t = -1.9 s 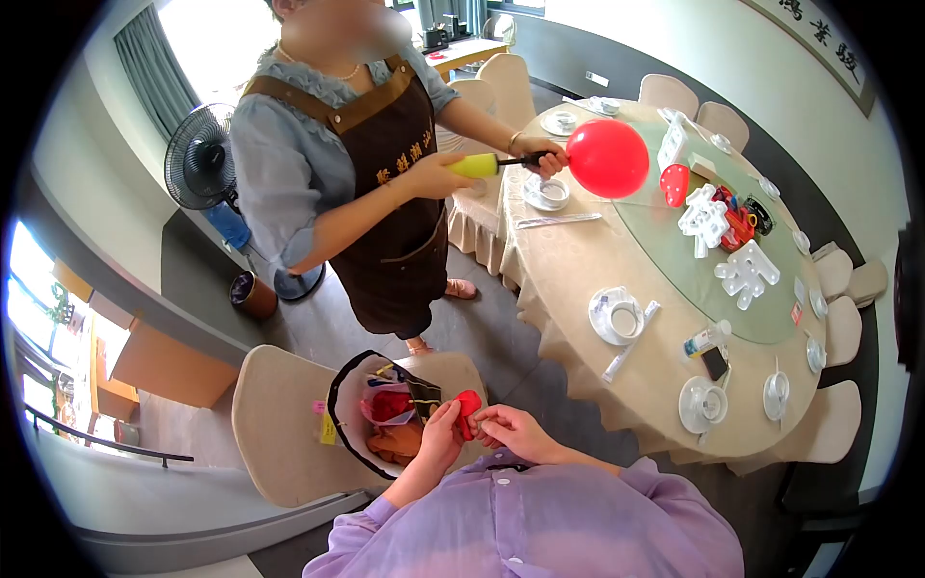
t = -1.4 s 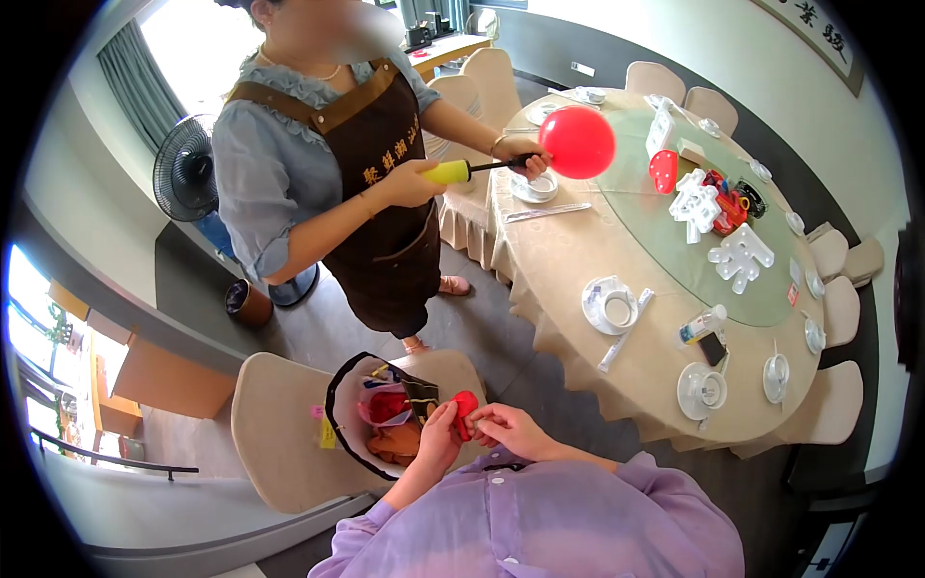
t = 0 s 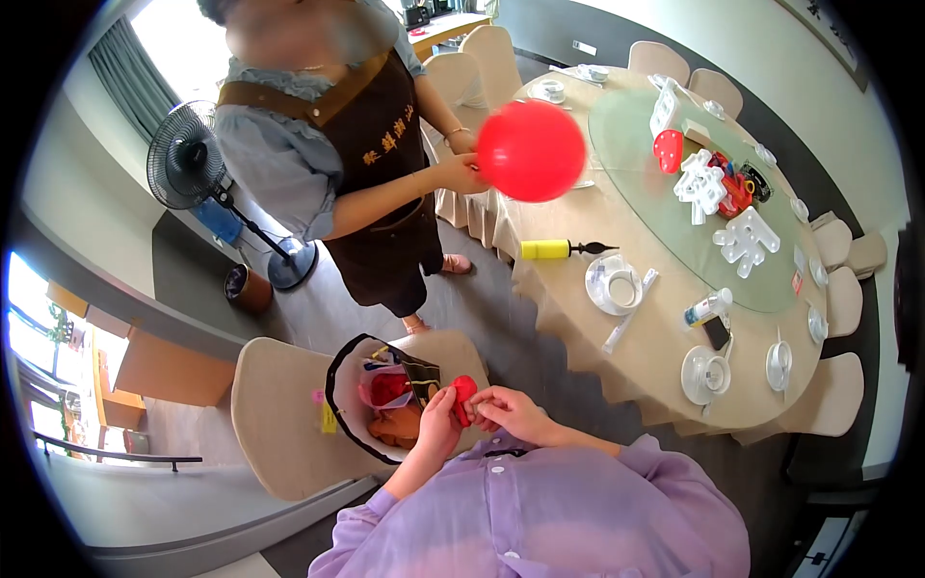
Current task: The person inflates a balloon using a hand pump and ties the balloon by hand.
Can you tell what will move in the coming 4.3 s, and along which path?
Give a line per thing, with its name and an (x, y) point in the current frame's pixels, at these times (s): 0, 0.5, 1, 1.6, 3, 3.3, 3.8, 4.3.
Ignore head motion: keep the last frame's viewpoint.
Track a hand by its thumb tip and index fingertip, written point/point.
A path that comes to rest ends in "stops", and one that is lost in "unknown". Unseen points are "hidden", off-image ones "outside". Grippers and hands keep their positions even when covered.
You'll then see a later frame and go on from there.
red balloon: (462, 393) (456, 395) (460, 416) (463, 450) (497, 414) (518, 441) (525, 455) (524, 457)
yellow and black hand pump: (561, 250) (561, 250) (561, 250) (531, 230) (567, 500) (588, 547) (594, 558) (590, 551)
left hand: (450, 388)/(462, 391) (445, 392)/(452, 399) (448, 413)/(456, 423) (461, 444)/(458, 462) (499, 419)/(501, 407) (520, 447)/(522, 433) (530, 459)/(535, 452) (531, 461)/(544, 459)
right hand: (482, 407)/(474, 404) (514, 277)/(512, 264) (557, 240)/(577, 254) (543, 246)/(556, 253) (557, 478)/(551, 459) (562, 495)/(557, 475) (562, 504)/(559, 483) (559, 503)/(555, 482)

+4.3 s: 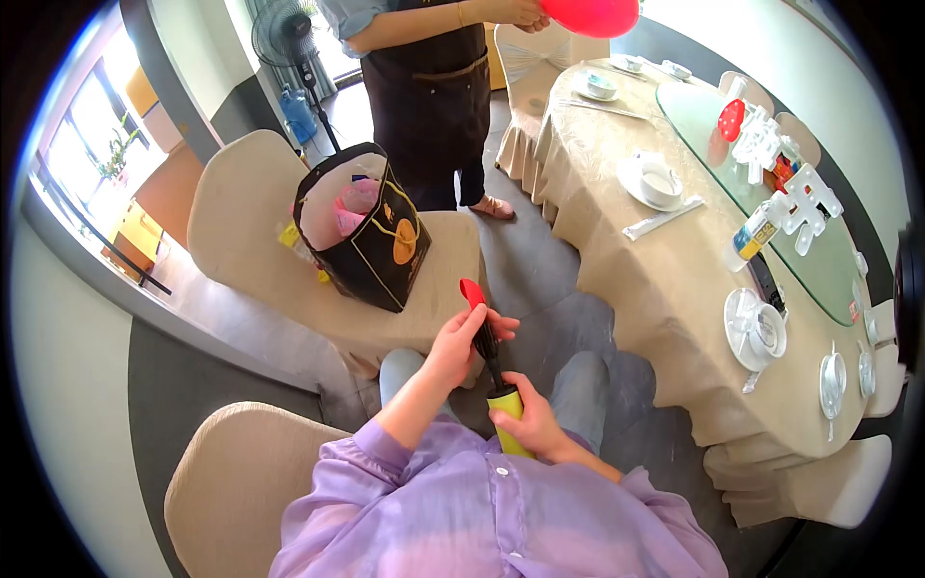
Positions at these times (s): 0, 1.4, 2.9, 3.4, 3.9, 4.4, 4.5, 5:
red balloon: (471, 293) (469, 316) (491, 246) (534, 242) (541, 246) (525, 255) (551, 249) (535, 265)
yellow and black hand pump: (503, 399) (518, 379) (533, 329) (562, 312) (587, 352) (578, 385) (577, 392) (571, 389)
left hand: (479, 306)/(500, 319) (481, 324)/(487, 334) (498, 271)/(504, 283) (516, 267)/(522, 282) (531, 279)/(534, 295) (533, 301)/(549, 317) (537, 304)/(554, 319) (534, 317)/(547, 330)
right hand: (495, 413)/(504, 379) (505, 399)/(508, 377) (515, 410)/(515, 407) (504, 412)/(504, 405) (503, 434)/(501, 418) (502, 457)/(498, 434) stops

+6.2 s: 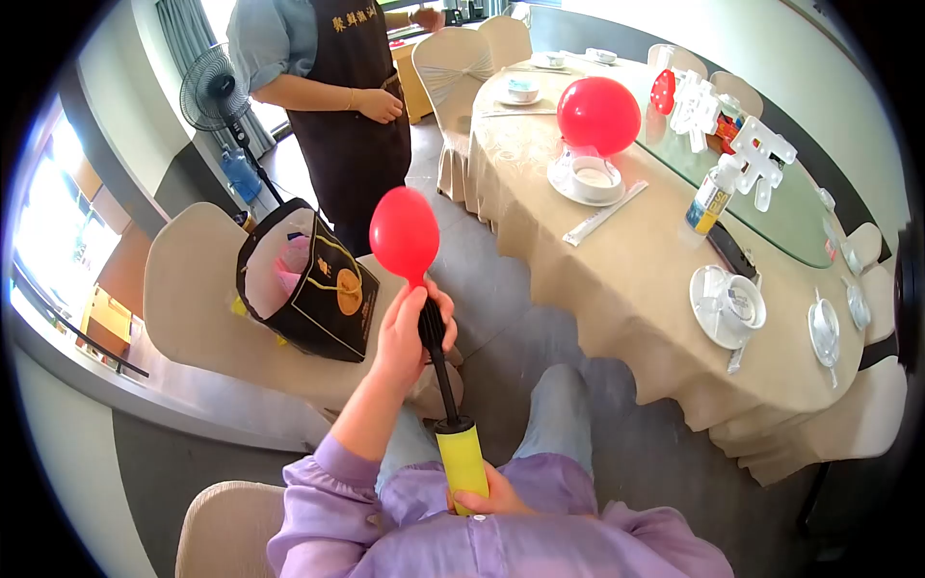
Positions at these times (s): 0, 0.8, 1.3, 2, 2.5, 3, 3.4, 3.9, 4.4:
red balloon: (405, 234) (416, 229) (441, 294) (362, 244) (367, 261) (422, 286) (408, 299) (458, 284) (464, 268)
yellow and black hand pump: (458, 439) (459, 443) (476, 461) (462, 440) (477, 442) (484, 429) (485, 442) (487, 414) (481, 415)
left hand: (427, 302)/(440, 310) (425, 307)/(438, 313) (457, 354)/(472, 364) (406, 295)/(420, 304) (415, 304)/(430, 310) (447, 328)/(459, 336) (444, 330)/(457, 337) (456, 329)/(466, 335) (454, 326)/(465, 333)
right hand: (459, 498)/(451, 473) (458, 497)/(454, 473) (465, 508)/(459, 481) (473, 486)/(471, 478) (487, 483)/(479, 478) (494, 469)/(482, 465) (492, 476)/(485, 476) (494, 455)/(484, 455) (488, 455)/(483, 458)

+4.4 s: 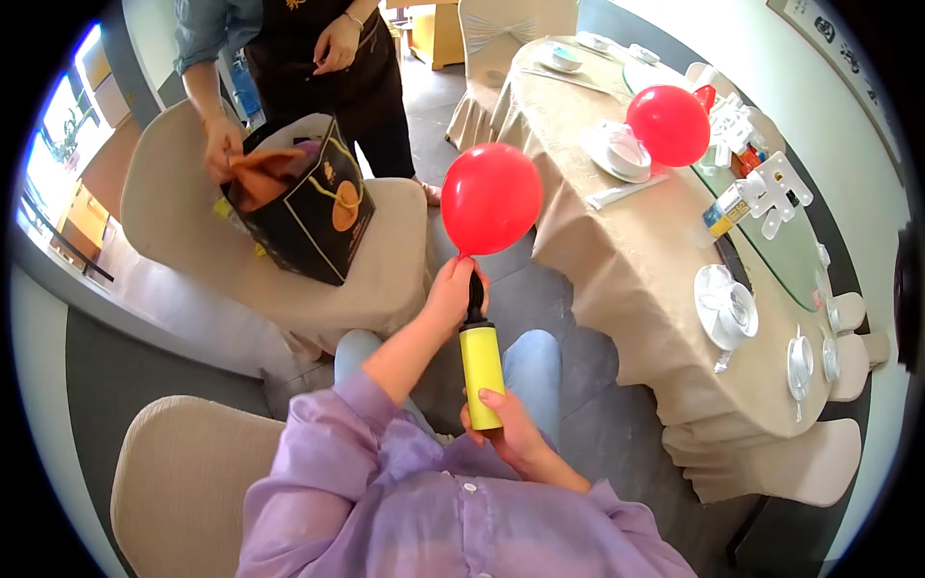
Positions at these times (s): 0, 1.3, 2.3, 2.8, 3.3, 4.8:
red balloon: (491, 198) (515, 184) (444, 177) (429, 186) (430, 205) (495, 152)
yellow and black hand pump: (480, 355) (480, 350) (485, 396) (491, 374) (487, 353) (477, 366)
left hand: (467, 257)/(475, 266) (459, 232)/(470, 244) (453, 249)/(462, 258) (463, 237)/(472, 246) (467, 248)/(476, 258) (450, 207)/(457, 219)
right hand: (484, 401)/(475, 405) (491, 401)/(482, 404) (485, 432)/(479, 433) (485, 414)/(476, 414) (481, 401)/(475, 401) (469, 412)/(464, 408)

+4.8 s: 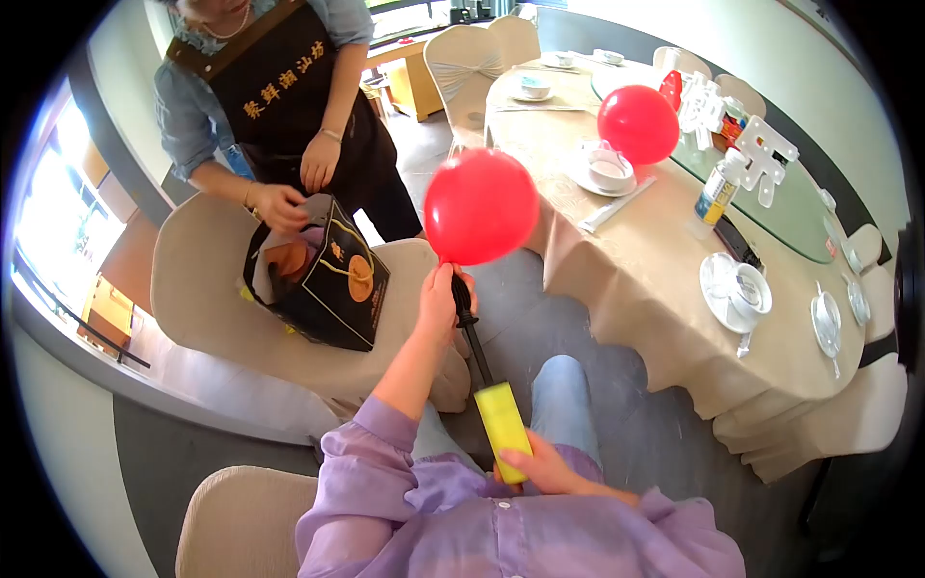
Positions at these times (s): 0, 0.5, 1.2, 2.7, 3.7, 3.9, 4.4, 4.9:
red balloon: (480, 207) (494, 209) (490, 217) (558, 175) (448, 336) (458, 397) (479, 419) (482, 412)
yellow and black hand pump: (497, 405) (496, 400) (491, 387) (459, 422) (406, 288) stops
left hand: (451, 266)/(460, 275) (457, 276)/(468, 284) (473, 295)/(482, 304) (487, 343)/(478, 344) (528, 425)/(543, 387) (520, 424)/(534, 368) (513, 412)/(521, 413) (500, 371)/(504, 366)
right hand: (500, 446)/(497, 443) (500, 443)/(497, 440) (512, 372)/(501, 373) (528, 245)/(517, 252) (485, 385)/(484, 394) (499, 405)/(498, 412) (541, 403)/(539, 396) (535, 348)/(525, 354)

